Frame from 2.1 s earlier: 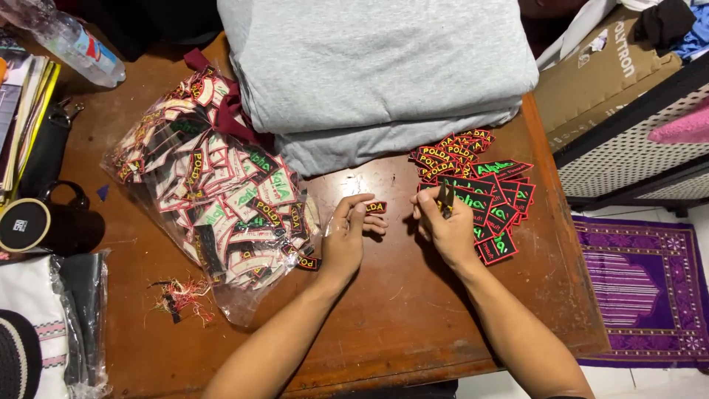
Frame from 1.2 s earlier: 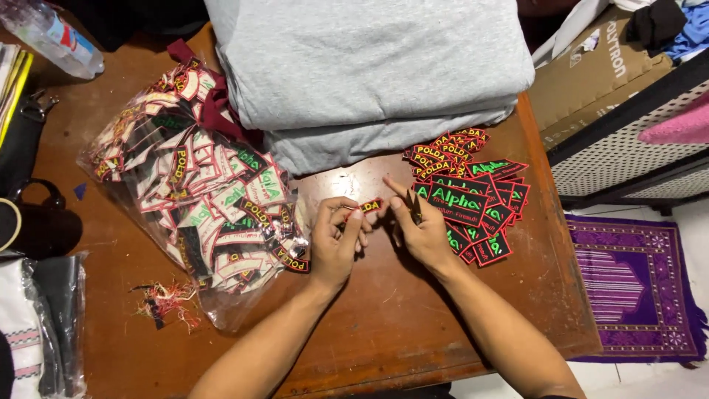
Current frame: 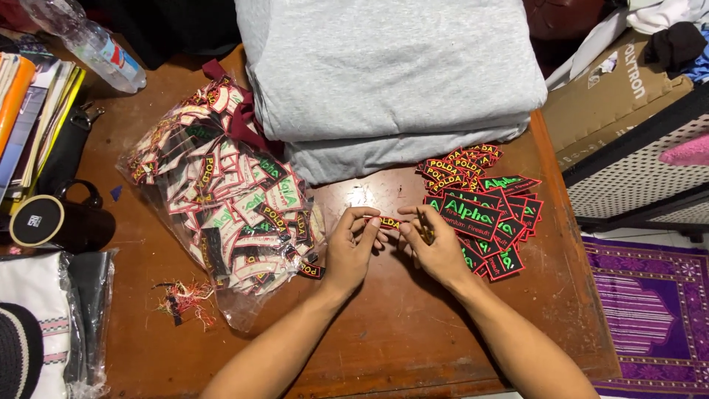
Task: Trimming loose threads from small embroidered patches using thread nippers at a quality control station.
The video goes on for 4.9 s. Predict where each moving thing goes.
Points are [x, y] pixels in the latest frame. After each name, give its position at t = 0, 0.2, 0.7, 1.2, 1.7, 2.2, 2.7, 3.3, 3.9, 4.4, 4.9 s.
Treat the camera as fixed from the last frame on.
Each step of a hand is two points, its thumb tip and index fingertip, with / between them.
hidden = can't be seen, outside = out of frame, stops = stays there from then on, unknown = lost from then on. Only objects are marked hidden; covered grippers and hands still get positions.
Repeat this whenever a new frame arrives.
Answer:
curved black POLDA patch: [385, 222] [384, 221] [387, 222] [368, 231] [388, 225] [373, 232] [394, 222] [369, 237] [389, 224] [370, 210] [377, 211]
thread nippers: [425, 227] [427, 230] [432, 225] [421, 233] [432, 228] [425, 233] [436, 225] [426, 230] [439, 223] [429, 229] [434, 223]
left hand: [375, 219]/[377, 213] [372, 218]/[374, 212] [364, 217]/[375, 214] [385, 225]/[385, 224] [357, 210]/[365, 229] [393, 229]/[390, 226] [379, 224]/[380, 213] [388, 227]/[393, 230] [379, 221]/[384, 224] [356, 208]/[363, 208] [362, 215]/[367, 204]
right hand: [404, 225]/[403, 212] [407, 222]/[401, 215] [405, 222]/[399, 219] [393, 236]/[390, 225] [406, 224]/[401, 223] [401, 227]/[399, 229] [412, 220]/[408, 221] [397, 230]/[398, 226] [417, 220]/[412, 214] [404, 226]/[400, 231] [412, 215]/[405, 222]

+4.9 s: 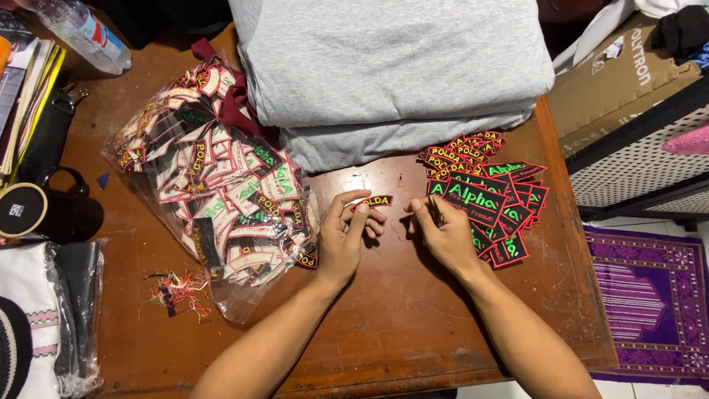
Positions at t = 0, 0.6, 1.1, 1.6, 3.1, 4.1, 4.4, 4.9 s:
curved black POLDA patch: [377, 201] [377, 221] [376, 222] [397, 210] [405, 227] [382, 217] stops
thread nippers: [435, 213] [427, 220] [427, 219] [441, 213] [436, 216] [415, 218] stops
left hand: [361, 205]/[367, 193] [391, 222]/[389, 209] [392, 220]/[391, 218] [360, 201]/[371, 215] [385, 215]/[392, 226] [379, 208]/[381, 207] stops
right hand: [413, 204]/[406, 212] [402, 216]/[398, 226] [403, 215]/[399, 221] [418, 205]/[413, 213] [417, 208]/[411, 218] [399, 218]/[398, 196] stops

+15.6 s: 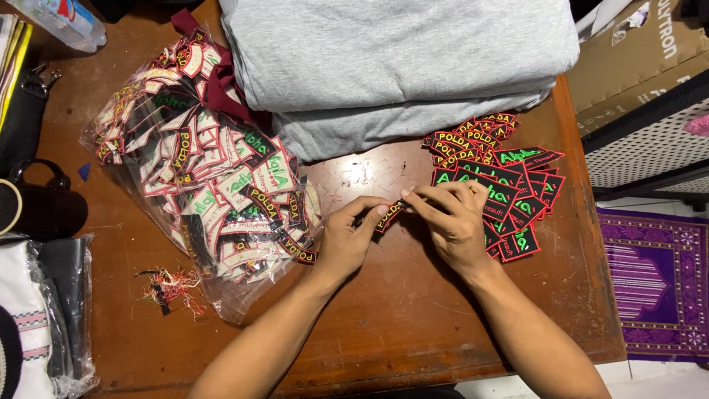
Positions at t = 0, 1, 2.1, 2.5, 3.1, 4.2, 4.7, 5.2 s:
left hand: [387, 205]/[394, 201] [389, 212]/[393, 209] [390, 211]/[395, 210] [390, 209]/[395, 208] [386, 208]/[392, 208] [394, 218]/[398, 204] [387, 212]/[391, 201] [390, 213]/[396, 208]
right hand: [417, 205]/[401, 193] [420, 202]/[402, 201] [417, 211]/[402, 209] [423, 205]/[410, 204] [419, 207]/[407, 201] [411, 213]/[401, 204] [411, 214]/[406, 200] [409, 214]/[403, 197]

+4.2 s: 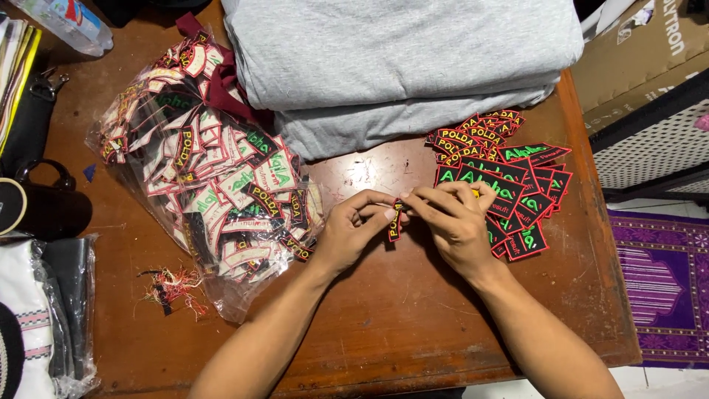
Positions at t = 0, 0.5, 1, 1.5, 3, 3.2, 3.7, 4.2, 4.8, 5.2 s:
thread nippers: [443, 199] [428, 204] [427, 204] [428, 204] [427, 203] [427, 204] [427, 204] [428, 203] [428, 209] [427, 210]
left hand: [396, 214]/[400, 199] [389, 208]/[393, 197] [391, 209]/[397, 204] [391, 210]/[397, 207] [392, 206]/[397, 204] [395, 206]/[399, 205] [393, 205]/[398, 204] [393, 207]/[397, 207] [392, 211]/[397, 214] [393, 211]/[398, 215]

